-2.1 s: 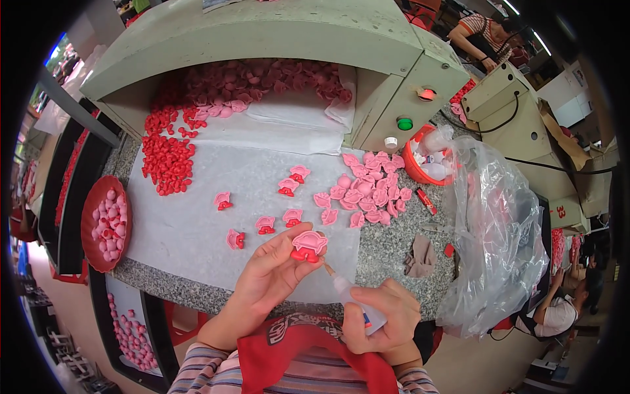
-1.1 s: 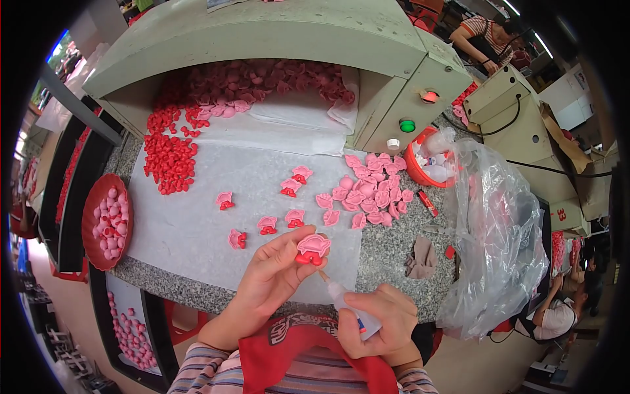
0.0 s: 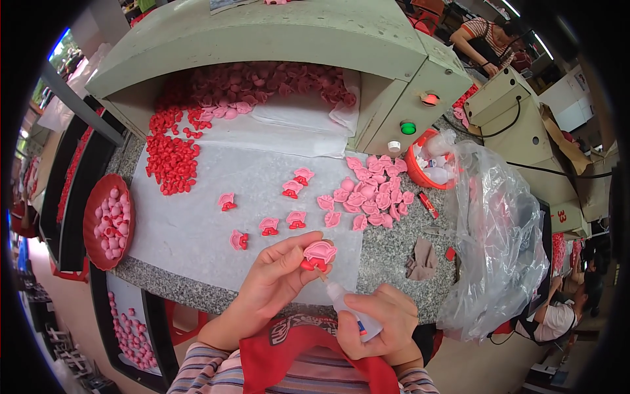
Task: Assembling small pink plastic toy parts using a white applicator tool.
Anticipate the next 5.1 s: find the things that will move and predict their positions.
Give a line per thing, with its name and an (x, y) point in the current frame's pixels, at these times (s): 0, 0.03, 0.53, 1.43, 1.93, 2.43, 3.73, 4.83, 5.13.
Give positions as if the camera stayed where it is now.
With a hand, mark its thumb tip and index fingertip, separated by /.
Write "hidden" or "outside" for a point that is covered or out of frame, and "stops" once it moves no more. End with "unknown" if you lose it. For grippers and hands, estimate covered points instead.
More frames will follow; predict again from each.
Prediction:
pink toy half with red feet: (319, 255) (319, 255) (306, 246) (310, 246) (322, 257) (327, 264) (336, 267) (339, 273) (339, 275)
white glue applicator bottle: (353, 311) (353, 311) (410, 237) (425, 226) stops
rounded pink toy shell: hidden hidden hidden (346, 244) (350, 254) (336, 267) (341, 274) stops
left hand: (295, 247)/(318, 233) (295, 247)/(318, 233) (286, 239)/(304, 226) (287, 237)/(307, 230) (298, 248)/(318, 240) (313, 258)/(328, 245) (323, 279)/(336, 254) (330, 285)/(341, 256) (333, 289)/(343, 262)
right hand: (343, 307)/(350, 294) (342, 308)/(349, 294) (404, 244)/(408, 232) (353, 243)/(353, 239) (350, 264)/(360, 248) (334, 279)/(343, 262) (335, 286)/(349, 272) (339, 283)/(353, 273) (340, 286)/(351, 280)

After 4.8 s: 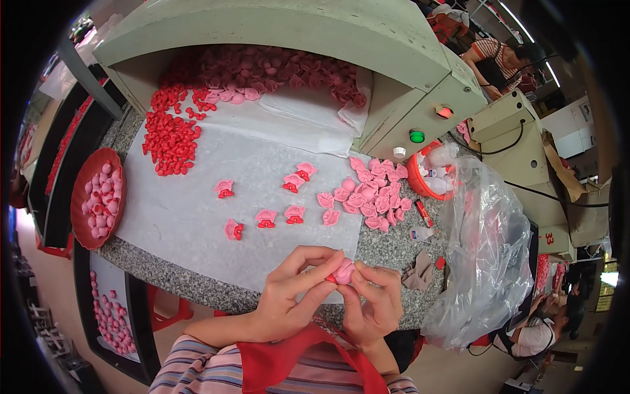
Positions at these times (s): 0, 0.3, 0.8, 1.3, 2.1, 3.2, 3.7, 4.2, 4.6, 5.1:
pink toy half with red feet: (339, 273) (339, 275) (338, 274) (339, 279) (331, 275) (324, 270) (321, 272) (315, 279) (316, 279) (318, 274)
rounded pink toy shell: (345, 273) (345, 277) (343, 281) (342, 286) (334, 281) (325, 276) (324, 278) (315, 284) (316, 285) (319, 278)
left hand: (328, 284)/(343, 256) (332, 288)/(346, 262) (328, 287)/(345, 271) (327, 287)/(341, 274) (320, 289)/(320, 284) (306, 268)/(311, 261) (309, 276)/(315, 253) (301, 294)/(307, 269) (307, 296)/(309, 275) (311, 285)/(316, 265)
right hand: (337, 283)/(354, 274) (337, 286)/(352, 280) (333, 287)/(350, 285) (339, 294)/(358, 272) (325, 296)/(335, 271) (314, 287)/(332, 262) (319, 288)/(331, 264) (318, 297)/(339, 284) (323, 294)/(338, 286) (323, 288)/(337, 278)

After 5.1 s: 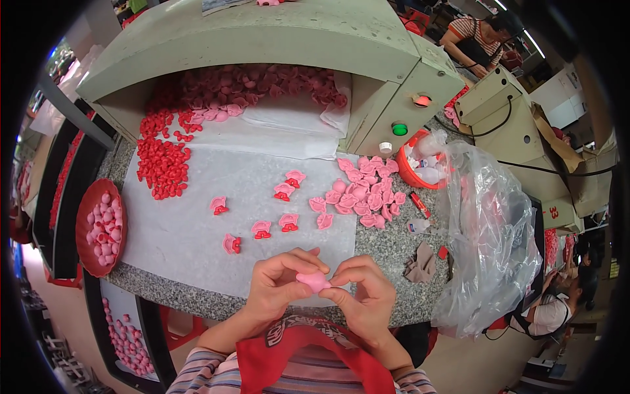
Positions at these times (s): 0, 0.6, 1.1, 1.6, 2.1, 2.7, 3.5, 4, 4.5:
pink toy half with red feet: (313, 279) (325, 276) (328, 283) (330, 284) (332, 290) (317, 271) (328, 289) (331, 284) (327, 279)
rounded pink toy shell: (314, 283) (333, 277) (336, 285) (338, 287) (340, 291) (325, 276) (337, 291) (339, 283) (340, 282)
gray-brown wiping cloth: (420, 265) (420, 265) (420, 265) (420, 265) (420, 265) (420, 265) (420, 265) (423, 260) (327, 255)
left hand: (306, 290)/(310, 270) (331, 289)/(323, 259) (339, 295)/(332, 269) (340, 295)/(335, 273) (344, 297)/(339, 279) (330, 289)/(325, 263) (338, 298)/(334, 280) (341, 290)/(337, 272) (334, 284)/(334, 266)
right hand: (320, 292)/(333, 281) (337, 275)/(328, 269) (333, 275)/(328, 274) (334, 279)/(332, 276) (333, 278)/(332, 274) (333, 303)/(341, 241) (300, 312)/(311, 263) (409, 264)/(417, 257) (334, 279)/(341, 262)

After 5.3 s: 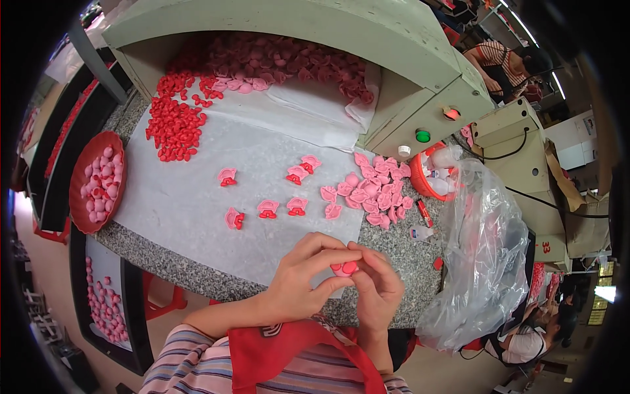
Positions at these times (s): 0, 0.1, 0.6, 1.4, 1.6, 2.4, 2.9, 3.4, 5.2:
pink toy half with red feet: (344, 268) (344, 272) (328, 288) (331, 291) (330, 291) (328, 286) (327, 279) (319, 281) (328, 250)
rounded pink toy shell: (345, 273) (344, 279) (321, 282) (325, 284) (324, 285) (321, 280) (318, 279) (311, 280) (322, 245)
gray-brown wiping cloth: (366, 262) (370, 263) (383, 270) stops
left hand: (346, 281)/(350, 258) (344, 279)/(345, 248) (317, 293)/(340, 266) (322, 299)/(341, 270) (315, 298)/(339, 273) (321, 292)/(330, 274) (323, 302)/(338, 267) (325, 302)/(324, 275) (319, 254)/(329, 230)
right hand: (353, 276)/(361, 254) (351, 279)/(355, 267) (340, 289)/(329, 245) (334, 299)/(322, 265) (332, 300)/(319, 271) (328, 293)/(314, 270) (301, 314)/(329, 224) (284, 295)/(314, 234) (325, 262)/(331, 237)

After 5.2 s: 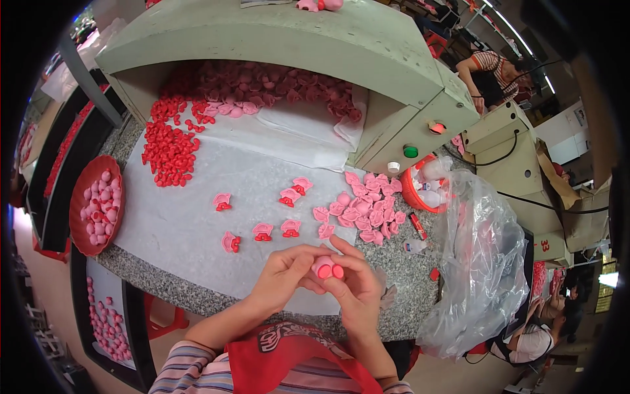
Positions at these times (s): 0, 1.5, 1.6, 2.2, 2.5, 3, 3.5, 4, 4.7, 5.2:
left hand: (319, 274)/(328, 249) (358, 273)/(365, 261) (353, 272)/(360, 258) (352, 280)/(367, 264) (358, 274)/(363, 264) (343, 263)/(351, 255) (333, 264)/(345, 255) (333, 260)/(342, 255) (323, 255)/(333, 247) (324, 258)/(335, 250)
right hand: (325, 281)/(331, 257) (357, 288)/(400, 251) (360, 287)/(403, 252) (368, 290)/(407, 250) (366, 287)/(392, 251) (370, 285)/(387, 256) (374, 283)/(388, 260) (379, 282)/(389, 262) (381, 281)/(387, 264) (383, 285)/(387, 268)

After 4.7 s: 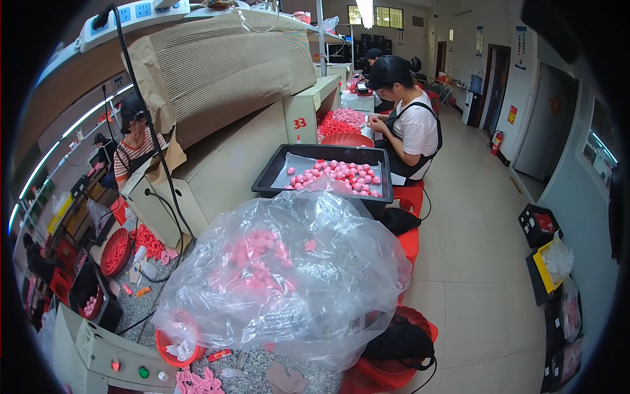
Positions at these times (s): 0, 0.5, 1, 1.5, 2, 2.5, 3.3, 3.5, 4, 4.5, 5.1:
gray-brown wiping cloth: (285, 378) (285, 378) (285, 378) (285, 378) (285, 378) (285, 378) (285, 378) (283, 378) outside outside outside
right hand: outside outside outside outside outside outside outside (285, 386)/(277, 377) outside outside outside

